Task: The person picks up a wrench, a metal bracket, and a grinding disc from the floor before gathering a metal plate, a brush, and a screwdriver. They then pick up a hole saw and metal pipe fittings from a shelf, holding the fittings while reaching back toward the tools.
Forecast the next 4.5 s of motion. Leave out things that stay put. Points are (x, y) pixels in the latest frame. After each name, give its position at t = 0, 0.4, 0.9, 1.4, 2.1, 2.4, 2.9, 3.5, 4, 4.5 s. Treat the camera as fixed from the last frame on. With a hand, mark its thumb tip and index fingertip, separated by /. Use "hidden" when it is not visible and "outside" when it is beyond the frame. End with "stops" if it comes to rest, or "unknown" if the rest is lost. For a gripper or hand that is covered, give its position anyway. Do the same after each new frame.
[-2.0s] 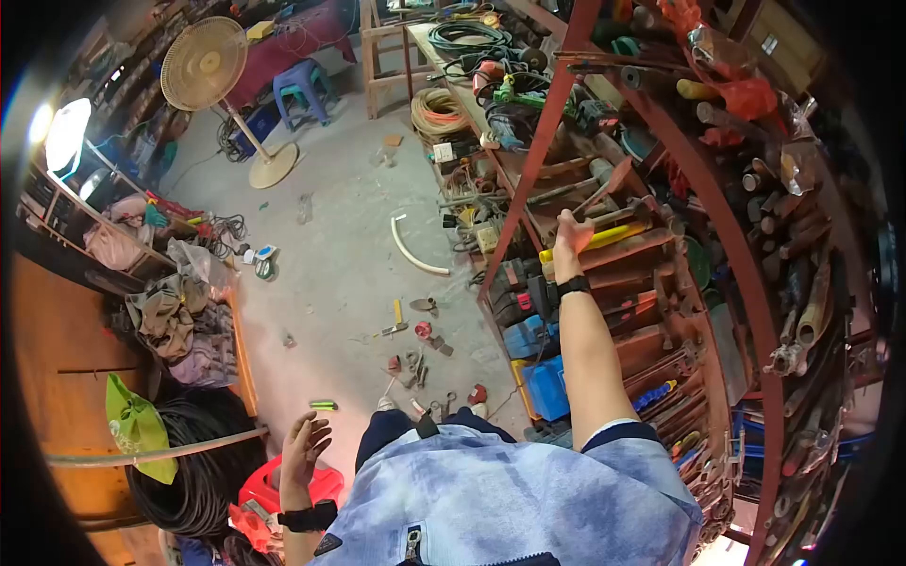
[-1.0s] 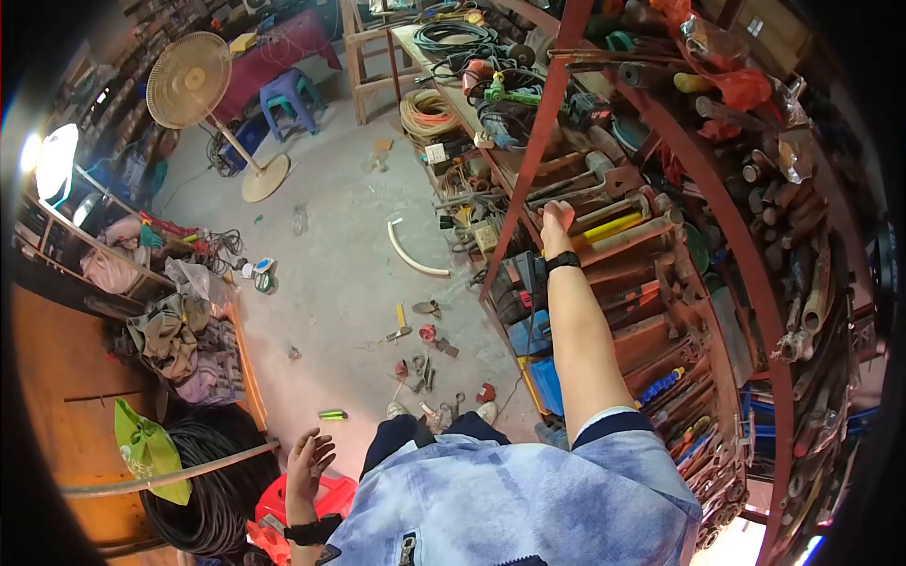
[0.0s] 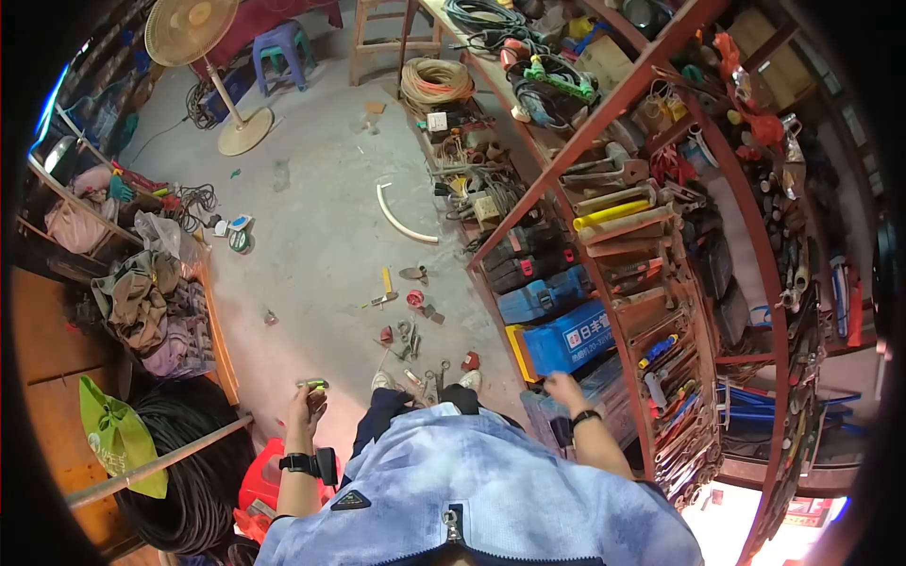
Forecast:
left hand: (307, 384)/(315, 383) (287, 384)/(291, 385) (286, 409)/(289, 405) (315, 482)/(315, 475) (297, 504)/(297, 500) (291, 492)/(292, 488) (292, 461)/(293, 457) (318, 513)/(318, 508) (389, 490)/(393, 487) (415, 433)/(419, 431)
right hand: (548, 383)/(550, 382) (535, 468)/(532, 470) (531, 506)/(528, 507) (542, 533)/(538, 535) (542, 489)/(539, 488) (534, 504)/(530, 501) (522, 543)/(521, 542) (542, 515)/(540, 514) (508, 498)/(509, 495) (448, 452)/(455, 454)

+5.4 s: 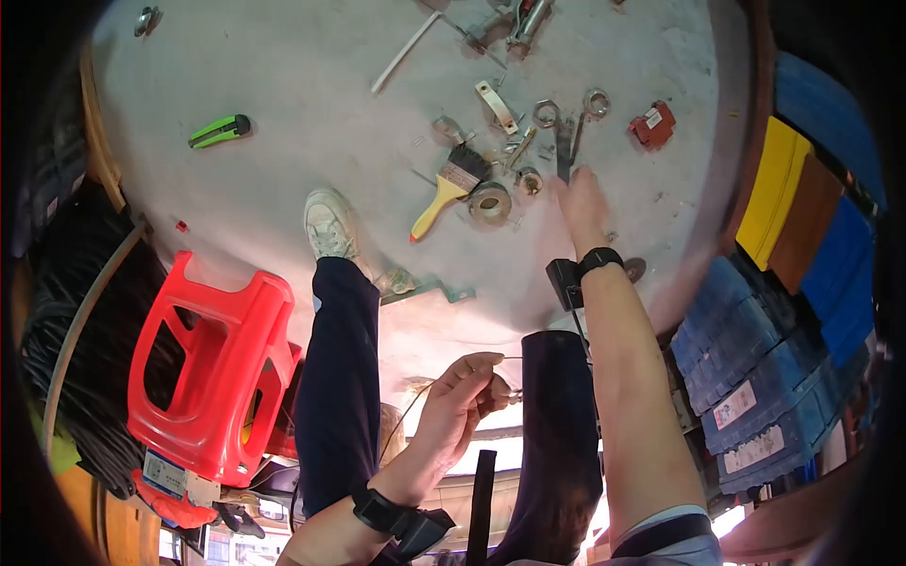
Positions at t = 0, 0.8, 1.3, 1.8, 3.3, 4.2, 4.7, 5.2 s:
black flat wrench: (563, 151) (443, 369) (377, 362) (426, 369) (482, 352) (462, 355) hidden hidden
bent metal bracket: (422, 290) (422, 290) (422, 290) hidden (449, 361) (475, 335) (537, 520) hidden
brown grinding disc: (633, 269) (633, 269) (633, 269) (633, 269) (632, 272) (598, 346) outside (159, 516)
small brass fitting: (395, 280) (395, 280) (385, 288) (530, 221) (610, 259) (610, 259) hidden hidden
left hand: (485, 366)/(500, 360) (471, 357)/(486, 350) (409, 360)/(434, 361) (453, 365)/(479, 368) (499, 360)/(506, 374) (488, 347)/(507, 365) (422, 537)/(437, 539) (257, 528)/(270, 528)
right hand: (560, 176)/(581, 173) (505, 395)/(499, 397) (396, 294)/(380, 282) (539, 232)/(542, 236) (622, 279)/(645, 273) (629, 362)/(637, 356) outside/(222, 559) (144, 517)/(145, 509)

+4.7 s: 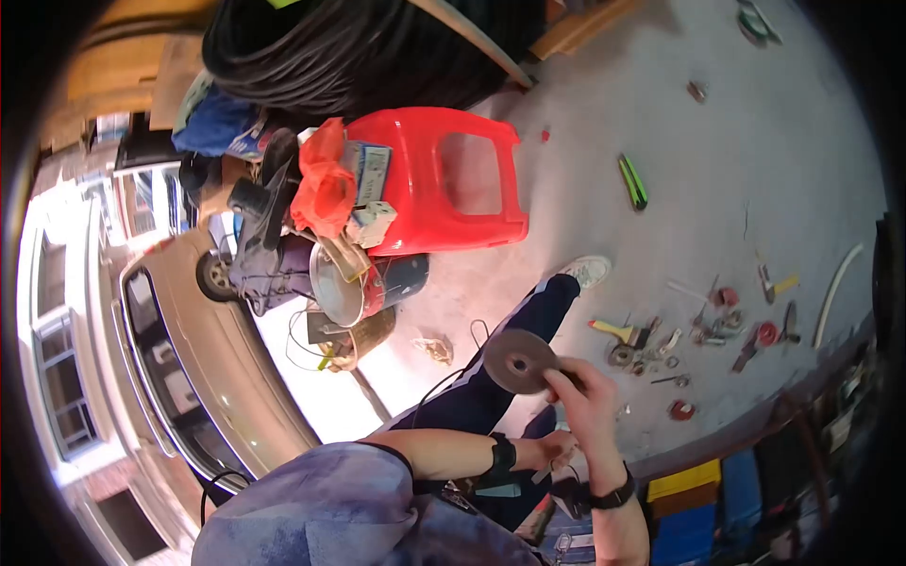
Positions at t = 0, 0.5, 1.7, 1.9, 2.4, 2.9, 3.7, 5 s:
bent metal bracket: (507, 488) hidden (845, 447) hidden hidden hidden hidden (310, 360)
brown grinding disc: (520, 361) (457, 242) outside outside outside outside hidden (266, 420)
left hand: (580, 436)/(580, 442) (586, 373)/(597, 381) unknown
right hand: (553, 374)/(554, 364) (483, 237)/(482, 232) outside outside outside outside unknown

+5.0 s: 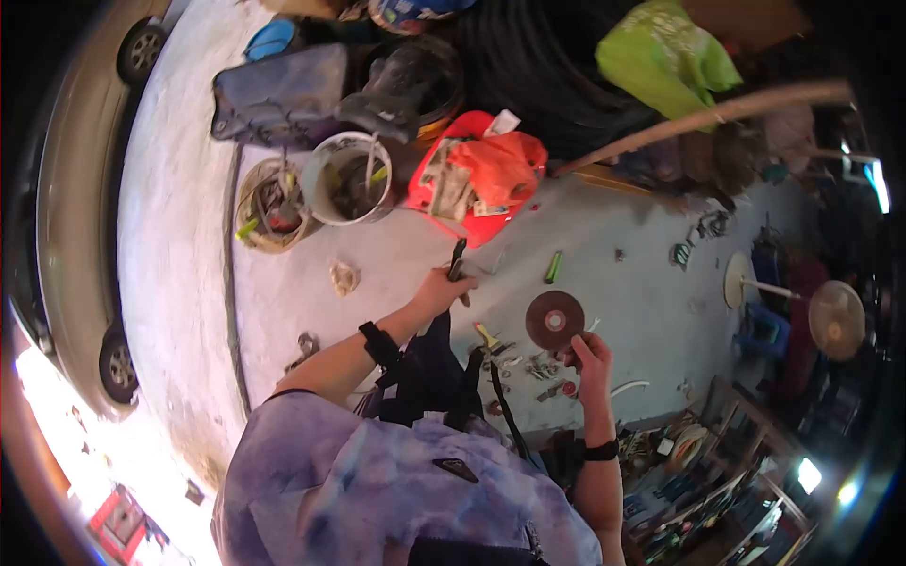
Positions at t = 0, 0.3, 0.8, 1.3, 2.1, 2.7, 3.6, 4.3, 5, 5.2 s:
black flat wrench: (456, 263) (420, 260) (369, 241) (379, 247) (600, 350) (725, 387) hidden (691, 436) (608, 392) (602, 388)
bent metal bracket: (467, 275) (439, 265) (384, 245) (391, 267) (574, 376) (700, 396) (701, 444) (681, 440) (604, 400) (600, 396)
brown grinding disc: (555, 320) (528, 283) (495, 159) (499, 166) hidden hidden hidden hidden hidden hidden
left hand: (478, 280)/(473, 288) (438, 272)/(437, 284) (374, 240)/(391, 251) (383, 242)/(404, 253) (603, 367)/(599, 366) (713, 397)/(707, 401) (703, 453)/(692, 456) (681, 445)/(674, 449) (604, 404)/(602, 405) (599, 399)/(596, 400)
right hand: (578, 338)/(572, 340) (553, 293)/(548, 296) (512, 166)/(510, 170) (536, 207)/(535, 211) (517, 508)/(514, 506) (490, 491)/(487, 488) (441, 461)/(438, 456) (536, 487)/(524, 488) (569, 422)/(563, 423) (580, 408)/(574, 408)

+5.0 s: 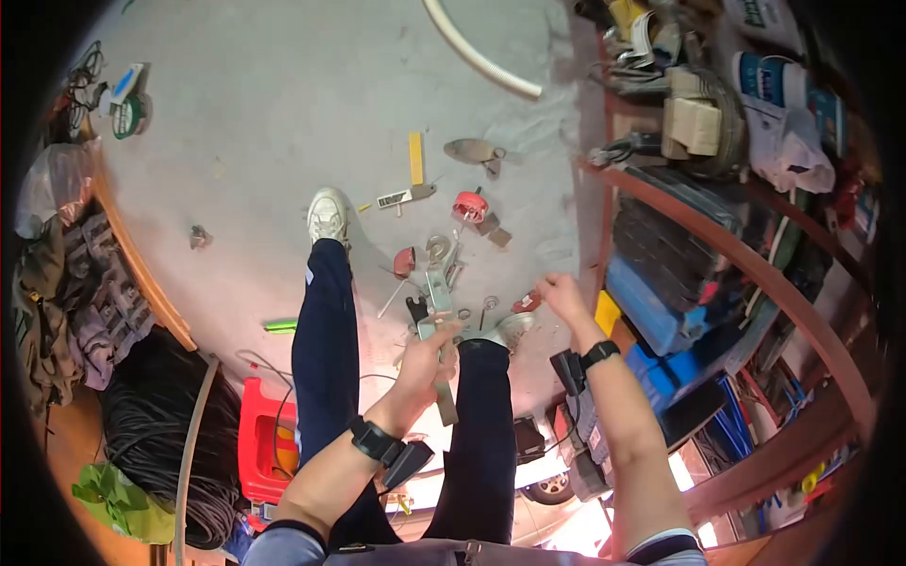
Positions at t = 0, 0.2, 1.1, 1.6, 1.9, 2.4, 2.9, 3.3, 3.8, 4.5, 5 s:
black flat wrench: (419, 313) (417, 303) (412, 278) (409, 263) (412, 260) (413, 274) (414, 288) (403, 284) (377, 284) (377, 280) (352, 274)
bent metal bracket: (442, 337) (434, 335) (411, 296) (426, 295) (428, 292) (429, 306) (432, 316) (422, 312) (401, 309) (399, 305) (378, 295)
oval metal piece with pipe socket: (474, 151) (474, 151) (592, 163) (627, 122) stops
yellow and white flat blade cases: (413, 180) (413, 180) (413, 180) (413, 180) (413, 180) (413, 180) (413, 180) (413, 180) (412, 178) (411, 152) (323, 126)
left hand: (455, 328)/(460, 328) (448, 318)/(454, 320) (427, 282)/(437, 284) (442, 280)/(450, 283) (444, 278)/(454, 282) (438, 287)/(452, 293) (435, 297)/(452, 300) (425, 292)/(442, 297) (401, 289)/(418, 292) (401, 285)/(418, 292) (380, 280)/(399, 280)
right hand: (539, 282)/(543, 287) (517, 191)/(521, 191) (609, 162)/(596, 165) (643, 125)/(624, 122) (647, 124)/(630, 123) (511, 266)/(512, 269) (494, 227)/(492, 228) (469, 207)/(475, 212) (418, 200)/(418, 193) (411, 175)/(423, 168) (346, 159)/(353, 148)

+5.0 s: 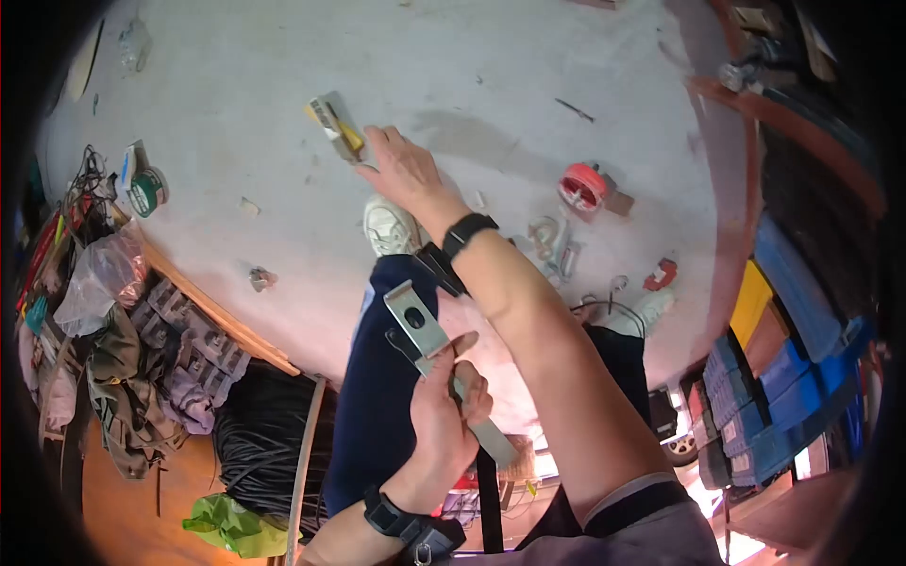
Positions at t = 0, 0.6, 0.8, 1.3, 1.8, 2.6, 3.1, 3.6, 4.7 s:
black flat wrench: (403, 347) (458, 354) (468, 351) (460, 282) (453, 215) (442, 147) stops
bent metal bracket: (446, 371) (493, 376) (500, 376) (521, 385) (458, 234) (467, 146) stops
small rusty metal plate: (620, 204) (623, 206) (619, 207) (662, 290) (694, 296) (613, 254) (536, 250) (545, 262) (534, 255)
left hand: (446, 348)/(476, 340) (497, 358)/(522, 350) (504, 358)/(526, 352) (524, 365)/(538, 361) (476, 238)/(471, 243) (632, 245)/(630, 240) (552, 232)/(568, 239) (532, 245)/(572, 240) (528, 232)/(562, 234)
right hand: (370, 163)/(376, 145) (625, 220)/(640, 204) (620, 216)/(634, 203) (665, 295)/(675, 290) (692, 299)/(701, 301) (630, 255)/(630, 244) (602, 260)/(605, 246) (555, 280)/(572, 265) (575, 268)/(570, 263)

